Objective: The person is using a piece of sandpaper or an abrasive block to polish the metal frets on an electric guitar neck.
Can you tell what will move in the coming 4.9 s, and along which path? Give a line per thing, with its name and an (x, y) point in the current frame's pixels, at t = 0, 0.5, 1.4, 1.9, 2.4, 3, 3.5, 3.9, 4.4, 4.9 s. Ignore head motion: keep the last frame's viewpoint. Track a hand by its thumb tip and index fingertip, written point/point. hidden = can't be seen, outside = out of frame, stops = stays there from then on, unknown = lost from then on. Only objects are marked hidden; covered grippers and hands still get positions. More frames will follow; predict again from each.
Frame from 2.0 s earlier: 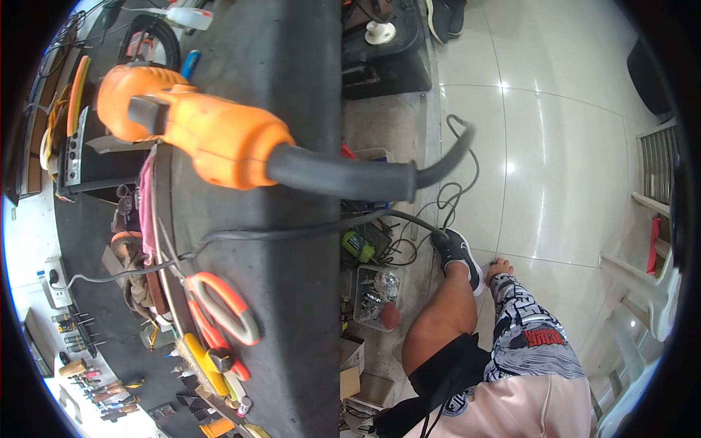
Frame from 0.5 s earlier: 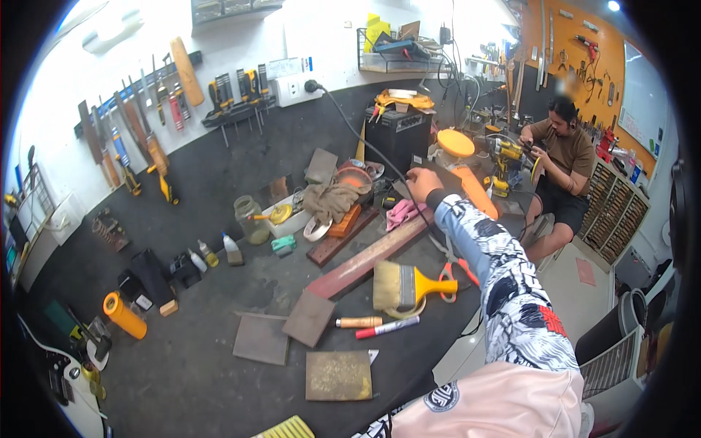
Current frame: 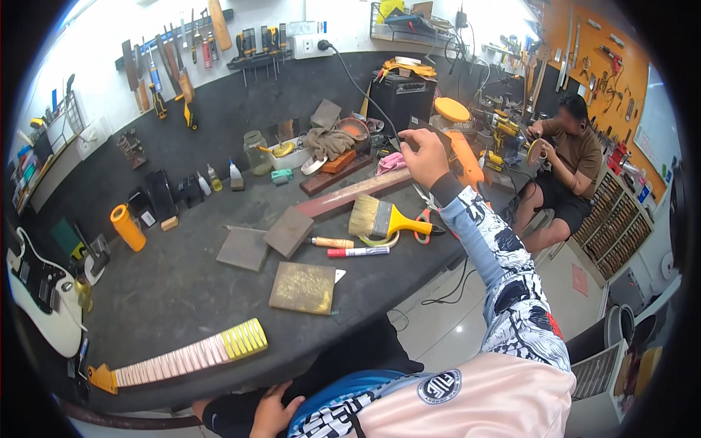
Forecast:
guitar neck with yellow-taped frets: (184, 359) (184, 359) (188, 372) (197, 365) (198, 373) (198, 381) (197, 383) (197, 381) (198, 376) (192, 381)
yellow and grey sanding sponge: (303, 288) (303, 288) (289, 303) (266, 309) (259, 311) (267, 321) (268, 338) (255, 313) (269, 290) (262, 325)
left hand: (302, 396)/(289, 379) (259, 379)/(231, 357) (263, 369)/(220, 343) (267, 365)/(225, 339) (264, 377)/(222, 348) (261, 379)/(220, 349) (262, 379)/(219, 349) stops
right hand: (406, 142)/(404, 133) (423, 194)/(419, 182) (295, 320)/(269, 307) (286, 324)/(255, 330) (270, 328)/(252, 333) (270, 338)/(252, 344) (267, 347)/(251, 352) (253, 314)/(227, 313) (273, 305)/(246, 289) (266, 338)/(245, 342)

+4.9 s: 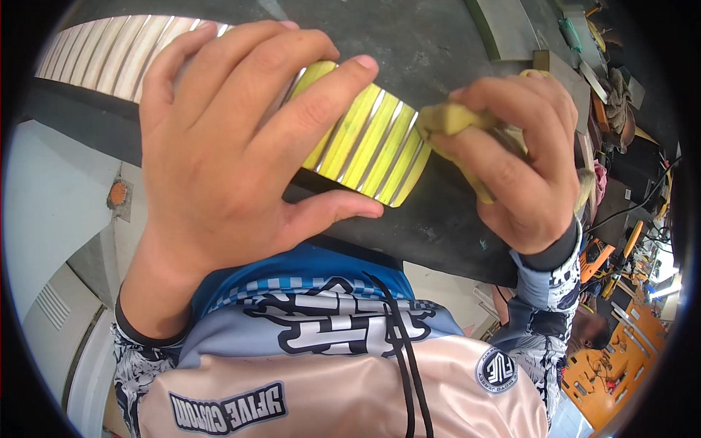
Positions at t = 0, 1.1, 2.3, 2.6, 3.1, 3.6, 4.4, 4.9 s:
guitar neck with yellow-taped frets: (225, 74) (223, 74) (214, 92) (218, 104) (220, 102) (219, 100) (219, 97) (218, 94)
yellow and grey sanding sponge: (482, 134) (478, 136) (461, 213) (435, 238) (439, 223) (450, 195) (429, 235) (426, 213)
left hand: (359, 201)/(353, 65) (355, 207)/(352, 66) (364, 213)/(340, 71) (372, 229)/(345, 82) (375, 226)/(352, 81) (376, 216)/(356, 75) (373, 221)/(351, 76) (360, 208)/(340, 70)
right hand: (464, 155)/(451, 125) (474, 141)/(459, 110) (442, 208)/(443, 164) (411, 237)/(430, 191) (423, 213)/(439, 165) (436, 200)/(447, 149) (422, 220)/(438, 169) (410, 213)/(430, 158)

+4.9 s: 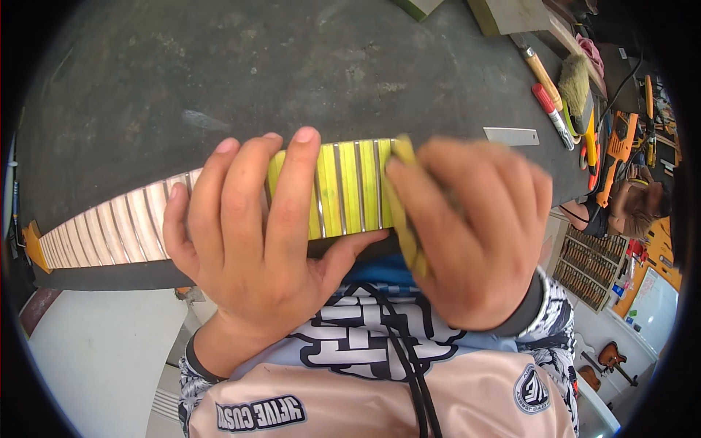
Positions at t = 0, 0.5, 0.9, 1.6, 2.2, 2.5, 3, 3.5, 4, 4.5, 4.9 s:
guitar neck with yellow-taped frets: (225, 208) (221, 209) (221, 207) (222, 208) (224, 209) (223, 209) (221, 208) (219, 208) (221, 208) (213, 207) (207, 241)
yellow and grey sanding sponge: (422, 203) (416, 185) (417, 189) (433, 218) (431, 222) (431, 218) (418, 181) (429, 199) (435, 218) (467, 160) (429, 156)
right hand: (413, 204)/(401, 161) (410, 197)/(402, 150) (411, 201)/(399, 150) (415, 217)/(414, 165) (413, 216)/(412, 172) (412, 216)/(412, 165) (410, 195)/(409, 144) (418, 207)/(412, 159) (423, 218)/(418, 171) (446, 151)/(430, 131) (422, 157)/(381, 168)

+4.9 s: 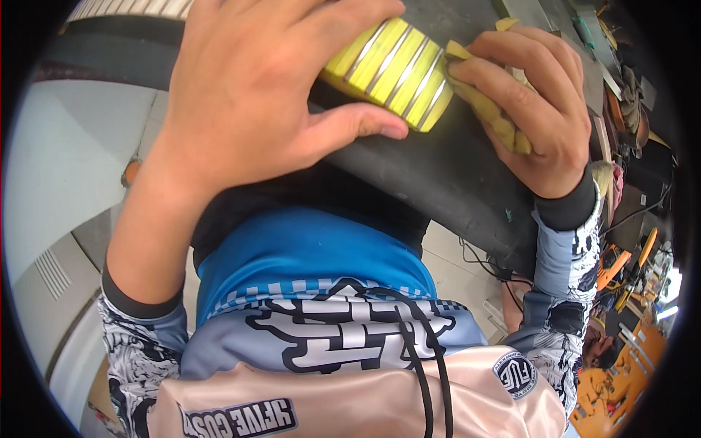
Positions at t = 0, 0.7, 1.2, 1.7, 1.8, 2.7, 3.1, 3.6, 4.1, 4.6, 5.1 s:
guitar neck with yellow-taped frets: (263, 24) (285, 42) (284, 44) (305, 35) (311, 33) hidden hidden (312, 32) (314, 24) (312, 21) outside
yellow and grey sanding sponge: (493, 93) (488, 105) (482, 111) (475, 123) (494, 108) (496, 131) (476, 123) (487, 113) (491, 103) (495, 85) (476, 50)
right hand: (477, 106)/(460, 67) (471, 122)/(454, 90) (453, 106)/(438, 90) (456, 117)/(448, 94) (458, 118)/(446, 93) (432, 113)/(447, 108) (451, 136)/(434, 119) (467, 110)/(450, 94) (477, 151)/(460, 123) (465, 94)/(452, 74) (440, 68)/(433, 49)

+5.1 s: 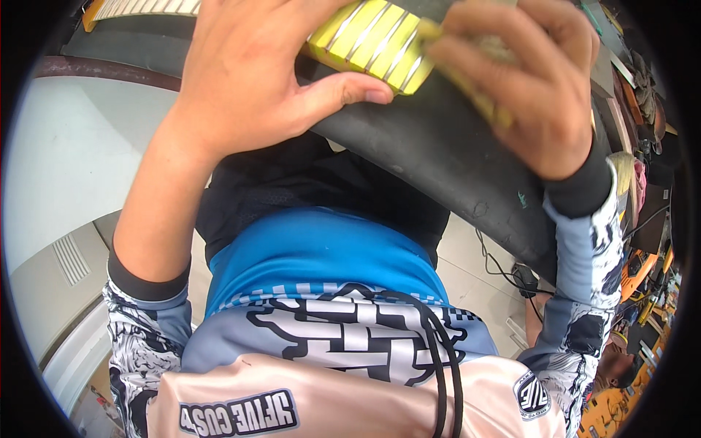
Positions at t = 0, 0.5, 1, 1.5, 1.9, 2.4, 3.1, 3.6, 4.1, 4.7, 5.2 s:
guitar neck with yellow-taped frets: (268, 15) (271, 14) (274, 14) (271, 19) (276, 18) (279, 19) (263, 28) (241, 17) (238, 17) (266, 24) (249, 35)
yellow and grey sanding sponge: (480, 61) (474, 78) (474, 71) (482, 61) (479, 75) (478, 78) (482, 55) (471, 55) (495, 78) (591, 81) (515, 128)
right hand: (445, 83)/(433, 64) (456, 77)/(445, 59) (442, 94)/(435, 72) (450, 78)/(439, 61) (463, 89)/(444, 66) (461, 85)/(447, 65) (512, 76)/(473, 29) (482, 110)/(449, 61) (512, 115)/(479, 64) unknown

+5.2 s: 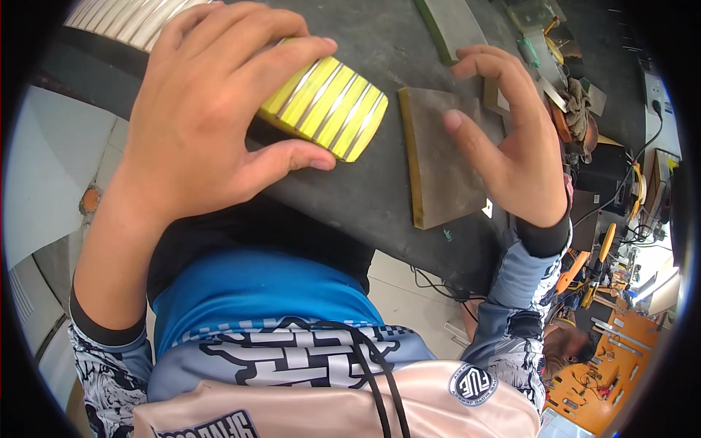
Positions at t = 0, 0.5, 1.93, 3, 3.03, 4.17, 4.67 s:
guitar neck with yellow-taped frets: (219, 57) (221, 66) hidden (243, 76) (246, 76) (251, 70) (246, 75)
yellow and grey sanding sponge: (444, 155) (449, 153) (418, 108) (412, 102) (417, 106) (413, 106) (408, 110)
left hand: (310, 155)/(332, 44) (331, 141)/(329, 42) unknown
right hand: (462, 122)/(461, 68) (445, 169)/(431, 98) (388, 157)/(381, 131) (388, 136)/(382, 109) (389, 140)/(385, 114) (396, 137)/(395, 117) (403, 139)/(401, 118)

